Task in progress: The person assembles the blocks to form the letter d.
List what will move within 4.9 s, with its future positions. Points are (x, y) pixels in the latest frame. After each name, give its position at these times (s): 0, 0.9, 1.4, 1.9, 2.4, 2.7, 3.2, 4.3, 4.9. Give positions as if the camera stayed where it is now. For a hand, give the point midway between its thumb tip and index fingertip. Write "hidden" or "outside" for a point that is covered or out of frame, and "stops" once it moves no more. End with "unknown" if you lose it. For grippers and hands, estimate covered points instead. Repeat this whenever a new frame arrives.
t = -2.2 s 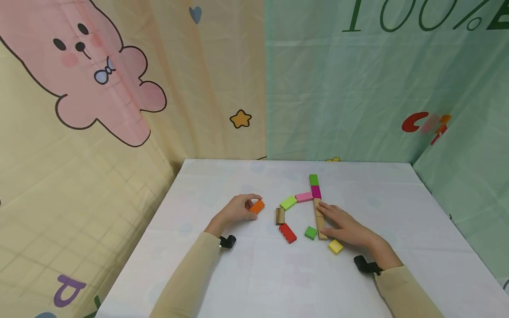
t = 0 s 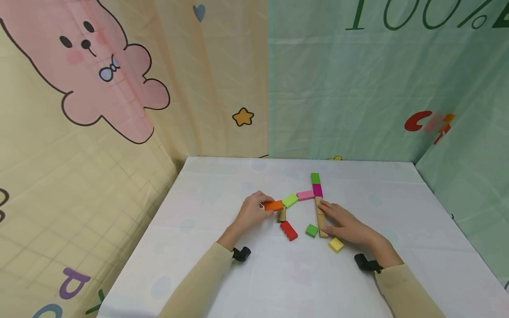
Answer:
orange rectangular block: (274, 206) (297, 221) (305, 232) (310, 238) (306, 239) stops
left hand: (272, 208) (297, 224) (305, 235) (309, 241) (303, 242) (301, 243) (300, 244) (291, 225) (286, 228)

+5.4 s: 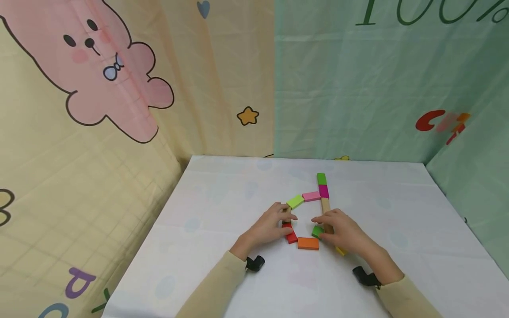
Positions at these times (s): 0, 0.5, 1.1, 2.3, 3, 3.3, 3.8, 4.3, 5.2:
small green square block: (317, 231) (317, 232) (318, 230) (322, 234) (324, 241) stops
right hand: (315, 231) (313, 234) (314, 233) (321, 238) (322, 243) stops

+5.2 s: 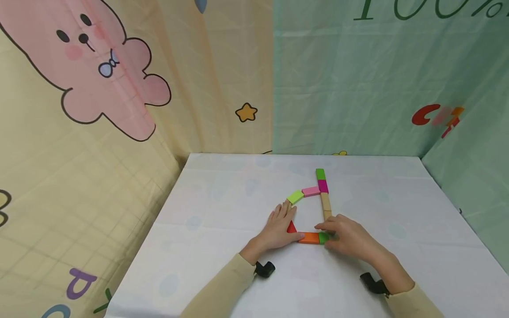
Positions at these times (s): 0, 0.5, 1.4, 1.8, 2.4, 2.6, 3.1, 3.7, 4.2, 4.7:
right hand: (320, 240) (328, 233) (337, 238) (338, 243) (339, 246) (339, 244) (336, 242) stops

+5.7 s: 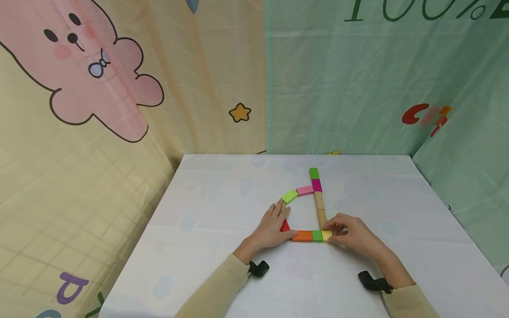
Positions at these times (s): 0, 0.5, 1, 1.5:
right hand: (325, 237) (325, 235) (325, 229) (325, 225)

